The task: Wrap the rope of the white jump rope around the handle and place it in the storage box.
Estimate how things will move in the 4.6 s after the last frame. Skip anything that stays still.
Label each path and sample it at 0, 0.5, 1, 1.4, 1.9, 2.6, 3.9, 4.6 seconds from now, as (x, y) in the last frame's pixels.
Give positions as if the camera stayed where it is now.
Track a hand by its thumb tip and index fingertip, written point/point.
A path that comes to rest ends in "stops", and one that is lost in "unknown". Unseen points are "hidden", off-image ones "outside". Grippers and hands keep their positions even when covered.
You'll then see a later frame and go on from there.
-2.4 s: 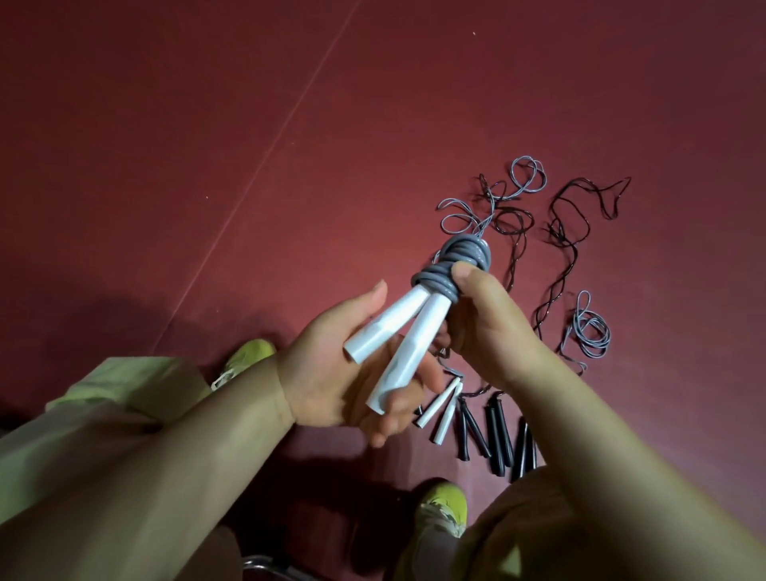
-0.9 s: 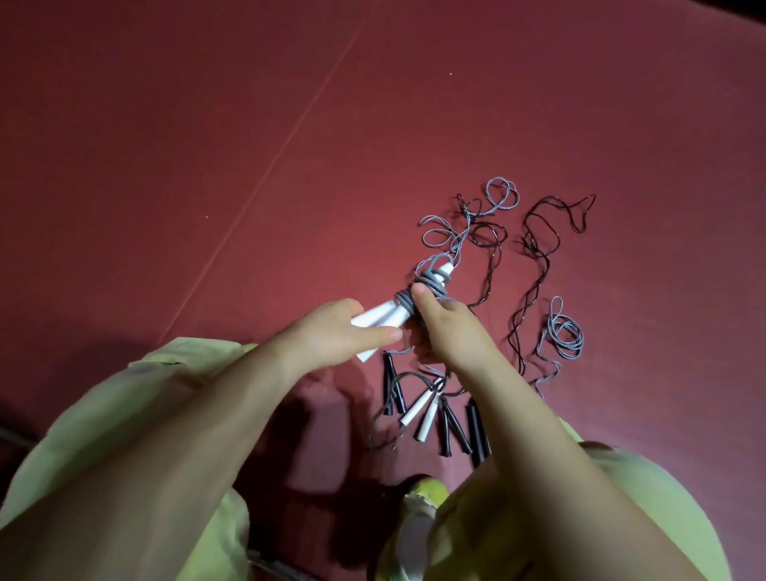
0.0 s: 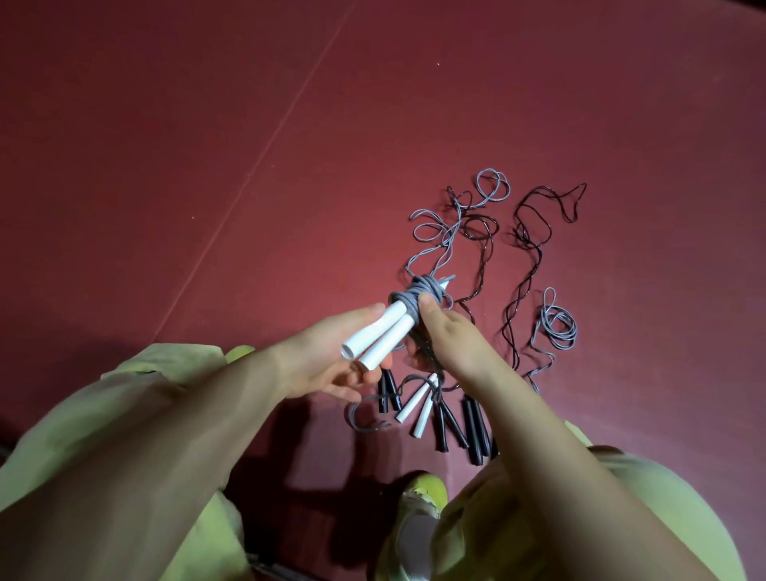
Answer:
white-handled jump rope with gray cord: (402, 314) (405, 304) (402, 305) (416, 310) (399, 315) (417, 309) (401, 314) (395, 298)
left hand: (384, 308)/(391, 366) (396, 311)/(372, 346) (393, 333)/(357, 322) (382, 296)/(407, 376) (380, 305)/(377, 360) (389, 302)/(432, 383) (392, 320)/(365, 331) (365, 286)/(386, 351)
right hand: (415, 290)/(404, 337) (422, 288)/(433, 341) (409, 281)/(423, 333) (418, 285)/(421, 330) (411, 292)/(404, 343) (419, 316)/(398, 334) (400, 290)/(395, 339) (403, 282)/(390, 324)

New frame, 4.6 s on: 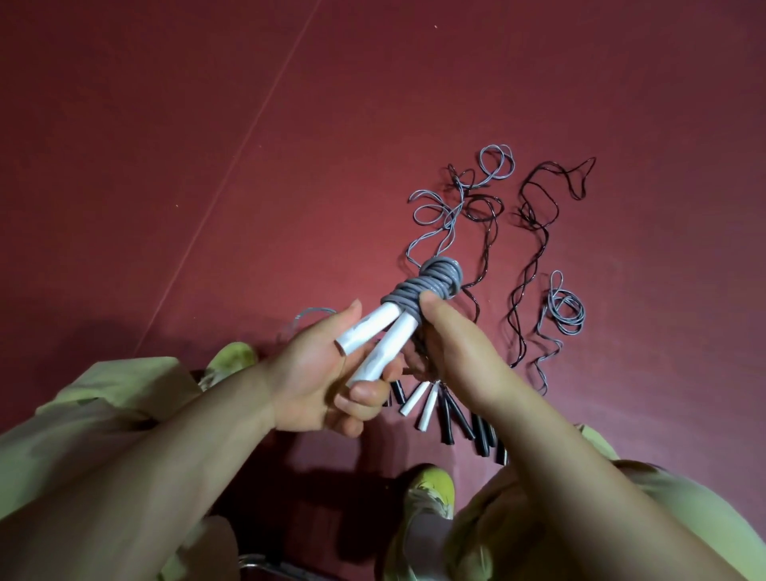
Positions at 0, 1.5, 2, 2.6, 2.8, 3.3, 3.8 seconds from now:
white-handled jump rope with gray cord: (402, 309) (399, 337) (382, 322) (384, 328) (386, 330) (388, 338) (377, 330)
left hand: (367, 297)/(394, 373) (389, 362)/(401, 393) (358, 299)/(397, 368) (371, 328)/(350, 351) (381, 341)/(352, 351) (369, 304)/(406, 398) (366, 307)/(376, 372)
right hand: (410, 291)/(396, 336) (399, 342)/(389, 365) (392, 306)/(400, 353) (396, 309)/(398, 361) (395, 307)/(398, 356) (405, 322)/(392, 353) (396, 310)/(405, 353)

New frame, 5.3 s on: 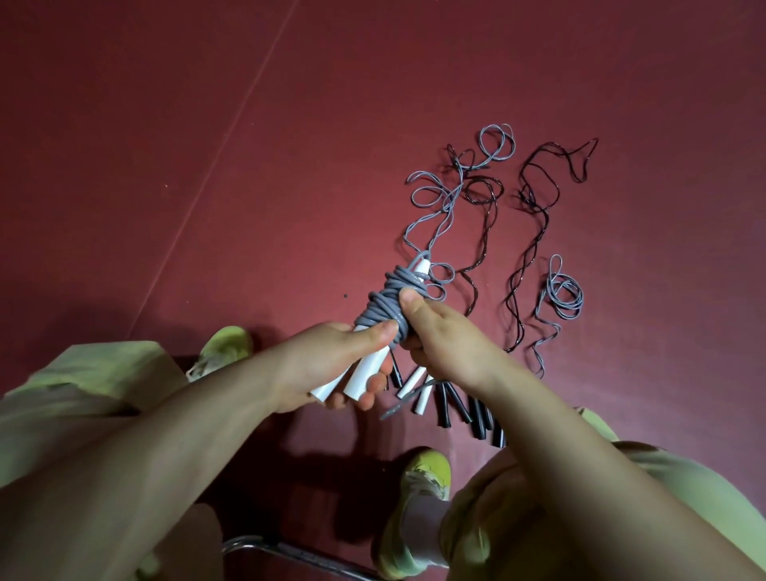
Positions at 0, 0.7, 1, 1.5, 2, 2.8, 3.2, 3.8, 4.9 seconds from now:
left hand: (402, 325)/(391, 367) (375, 295)/(387, 343) (390, 325)/(360, 334) (367, 278)/(407, 369) (392, 307)/(375, 349) unknown
right hand: (396, 286)/(404, 331) (406, 277)/(429, 317) (400, 279)/(401, 343) (392, 293)/(407, 348) (395, 292)/(409, 353) unknown

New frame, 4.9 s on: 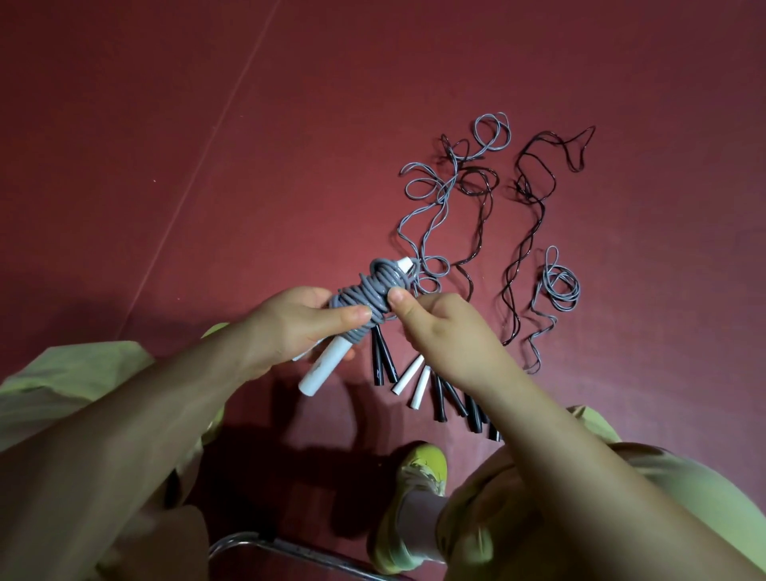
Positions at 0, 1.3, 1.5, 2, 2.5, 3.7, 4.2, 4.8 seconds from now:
white-handled jump rope with gray cord: (353, 314) (345, 319) (345, 315) (342, 338) (328, 327) (337, 330) (329, 340) (331, 337)
left hand: (378, 313)/(364, 326) (374, 327)/(365, 325) (375, 312)/(365, 318) (369, 345)/(374, 326) (355, 304)/(377, 293) (372, 328)/(345, 331) (377, 317)/(367, 317) (379, 311)/(384, 277)
right hand: (387, 284)/(422, 341) (369, 295)/(390, 334) (382, 291)/(385, 339) (376, 310)/(396, 342) (417, 296)/(419, 317) (380, 317)/(380, 313) (402, 279)/(406, 291) (400, 288)/(398, 295)

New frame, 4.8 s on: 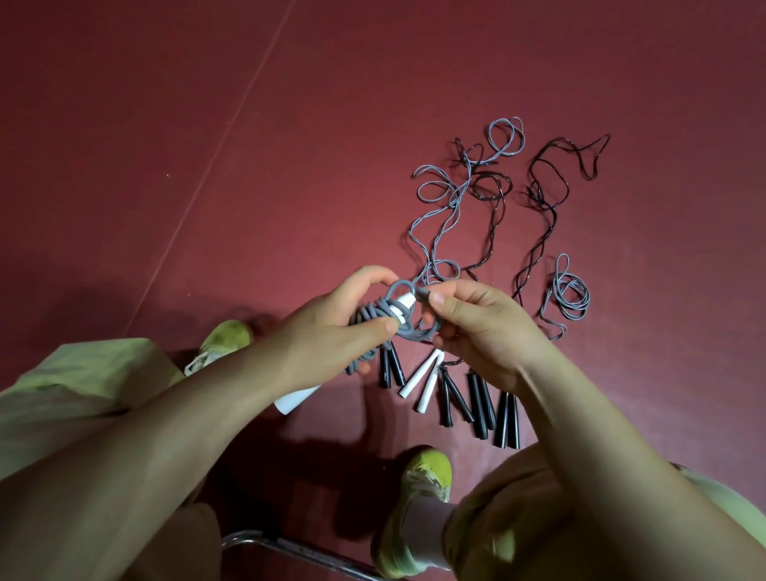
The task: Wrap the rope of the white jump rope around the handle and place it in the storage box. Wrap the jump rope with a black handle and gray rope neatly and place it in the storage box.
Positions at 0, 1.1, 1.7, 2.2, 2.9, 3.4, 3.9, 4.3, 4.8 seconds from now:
white-handled jump rope with gray cord: (353, 344) (358, 348) (358, 372) (368, 336) (669, 431) (625, 549) (604, 526) (622, 529) (622, 529)
left hand: (403, 319)/(411, 285) (403, 313)/(423, 294) (406, 344)/(421, 349) (399, 284)/(418, 291) (710, 418)/(648, 351) (651, 514)/(611, 468) (626, 490)/(588, 454) (634, 449)/(609, 412) (441, 306)/(416, 291)
right hand: (422, 296)/(421, 303) (425, 299)/(417, 289) (407, 299)/(415, 321) (428, 261)/(405, 285) (709, 389)/(678, 394) (662, 530)/(650, 543) (649, 521)/(625, 521) (664, 491)/(649, 484) (473, 311)/(471, 304)

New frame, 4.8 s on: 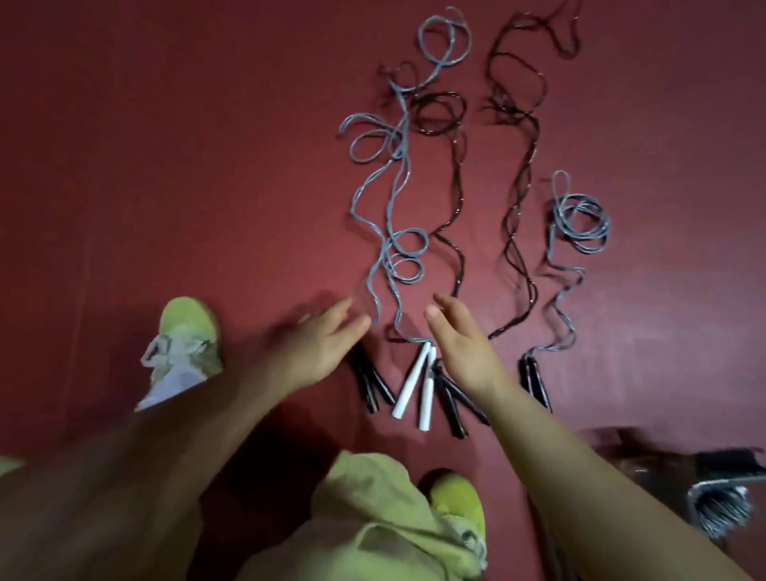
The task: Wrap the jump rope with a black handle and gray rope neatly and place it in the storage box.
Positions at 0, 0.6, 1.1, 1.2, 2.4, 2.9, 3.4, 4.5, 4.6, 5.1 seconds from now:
black-handled jump rope with gray cord: (370, 377) (358, 372) (272, 329) (224, 324) outside outside (33, 557) outside (18, 473) outside
left hand: (381, 318)/(357, 297) (301, 362)/(312, 367) (298, 342)/(292, 364) (258, 343)/(242, 374) unknown
right hand: (434, 306)/(437, 292) (340, 346)/(352, 344) (251, 278)/(275, 292) (240, 212)/(261, 247) outside/(88, 407) outside outside outside/(124, 423) (134, 411)/(159, 411) outside/(36, 461)

